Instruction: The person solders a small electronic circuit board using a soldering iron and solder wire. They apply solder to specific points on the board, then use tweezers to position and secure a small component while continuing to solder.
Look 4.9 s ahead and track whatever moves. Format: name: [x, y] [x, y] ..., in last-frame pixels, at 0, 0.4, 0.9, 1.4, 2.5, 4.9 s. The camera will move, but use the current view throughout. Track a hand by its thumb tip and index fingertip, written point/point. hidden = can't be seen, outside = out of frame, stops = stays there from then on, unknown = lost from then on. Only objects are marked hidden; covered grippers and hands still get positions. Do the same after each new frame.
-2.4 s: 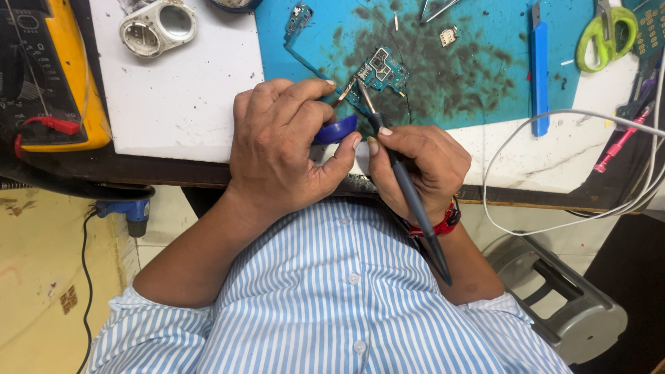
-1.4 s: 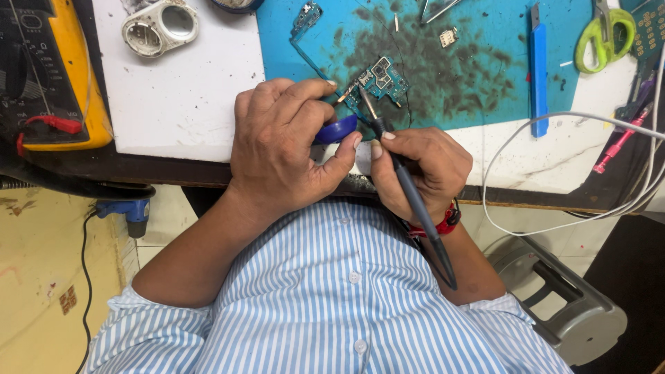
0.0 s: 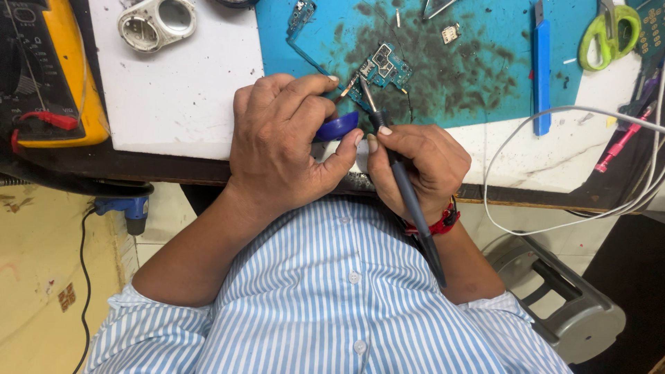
dark grey soldering iron: [401, 177] [404, 177] [408, 180] [408, 180] [419, 180] hidden
blue spool of solder wick: [336, 127] [332, 127] [330, 113] [329, 116] [324, 112] [274, 103]
left hand: [355, 136]/[328, 118] [347, 134]/[326, 112] [350, 117]/[338, 86] [343, 117]/[338, 94] [339, 113]/[334, 74] [305, 124]/[250, 72]
right hand: [374, 139]/[385, 135] [376, 138]/[387, 133] [378, 139]/[389, 132] [377, 140]/[388, 134] [394, 141]/[406, 133] unknown

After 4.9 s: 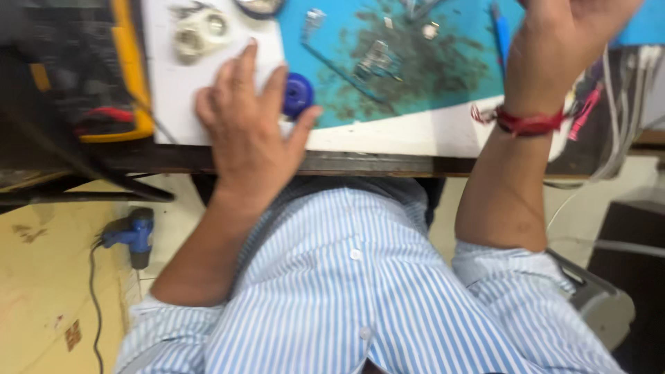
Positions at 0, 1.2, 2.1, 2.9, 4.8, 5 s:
blue spool of solder wick: [295, 95] [322, 91] [328, 101] [331, 104] hidden hidden
green-handled scissors: hidden [527, 61] [368, 141] [383, 137] [537, 56] [537, 56]
metal tweezers: hidden hidden hidden hidden [328, 91] [216, 129]
left hand: [321, 114]/[277, 67] [330, 93]/[325, 74] [333, 98]/[329, 83] [336, 99]/[334, 89] [329, 130]/[335, 87] [260, 129]/[266, 94]

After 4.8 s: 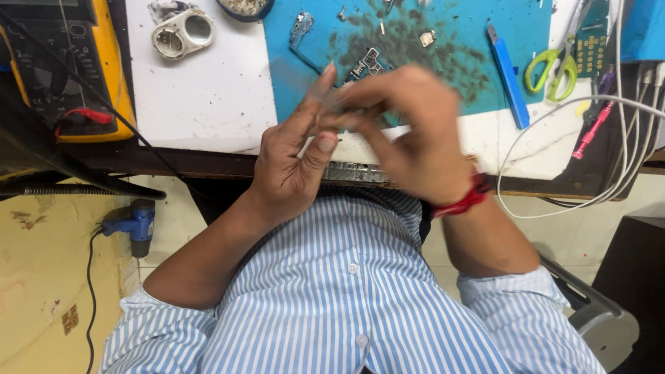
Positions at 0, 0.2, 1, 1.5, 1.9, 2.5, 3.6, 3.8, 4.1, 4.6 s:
dark grey soldering iron: hidden hidden [532, 4] [462, 68] [472, 70] [430, 67] [415, 68] [427, 57] [419, 99] [409, 144]
metal tweezers: [324, 101] [211, 143] [212, 120] [269, 24] [286, 31] [357, 137] [284, 79] [263, 74] [261, 64] [274, 65]
tiny metal component: [342, 15] [342, 15] [342, 15] [339, 11] [360, 8] [395, 68] [370, 79] [347, 70] [335, 75] [342, 63]
left hand: [326, 141]/[333, 96] [255, 142]/[263, 105] [240, 115]/[227, 97] [303, 22]/[295, 6] [315, 25]/[311, 11] [359, 141]/[369, 125] [308, 81]/[306, 71] [294, 71]/[290, 68] [295, 62]/[291, 64] [305, 58]/[300, 60]
right hand: [356, 109]/[352, 91] [280, 86]/[272, 73] outside [466, 88]/[479, 74] [477, 84]/[491, 63] [394, 85]/[418, 64] [387, 91]/[405, 73] [431, 97]/[431, 63] [422, 127]/[424, 99] [399, 142]/[413, 128]

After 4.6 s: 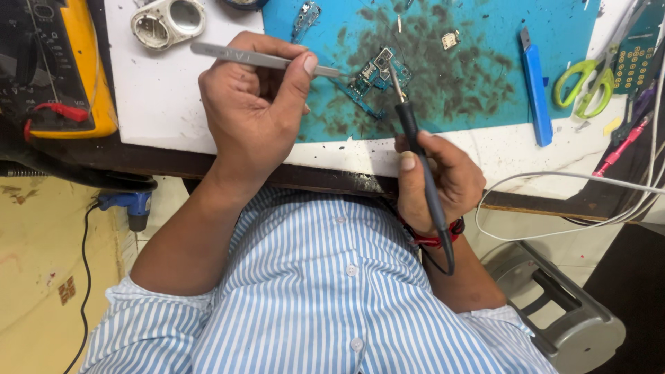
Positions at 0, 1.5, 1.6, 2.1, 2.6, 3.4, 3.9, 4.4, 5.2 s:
dark grey soldering iron: [419, 154] [408, 169] [408, 169] [414, 169] stops
metal tweezers: [272, 62] [282, 73] [282, 73] [280, 69] [279, 70] [277, 71] [283, 69] stops
left hand: [309, 57]/[303, 57] [318, 68]/[313, 70] [318, 68]/[313, 70] [315, 64]/[312, 68] [315, 64]/[310, 67] [313, 65]/[307, 68] [320, 64]/[315, 66] stops
right hand: [409, 150]/[425, 137] [391, 149]/[402, 144] [392, 148]/[403, 144] [395, 148]/[409, 142] [391, 146]/[403, 141] stops

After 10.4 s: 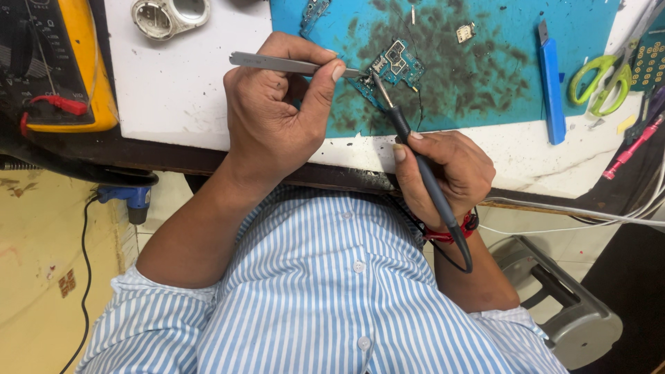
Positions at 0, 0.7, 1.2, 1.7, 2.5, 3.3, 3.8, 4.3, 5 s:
right hand: [401, 144]/[415, 136] [401, 143]/[415, 137] [400, 143]/[414, 138] [398, 144]/[413, 137] [399, 146]/[411, 141] [401, 147]/[412, 143] [402, 148]/[413, 146] stops

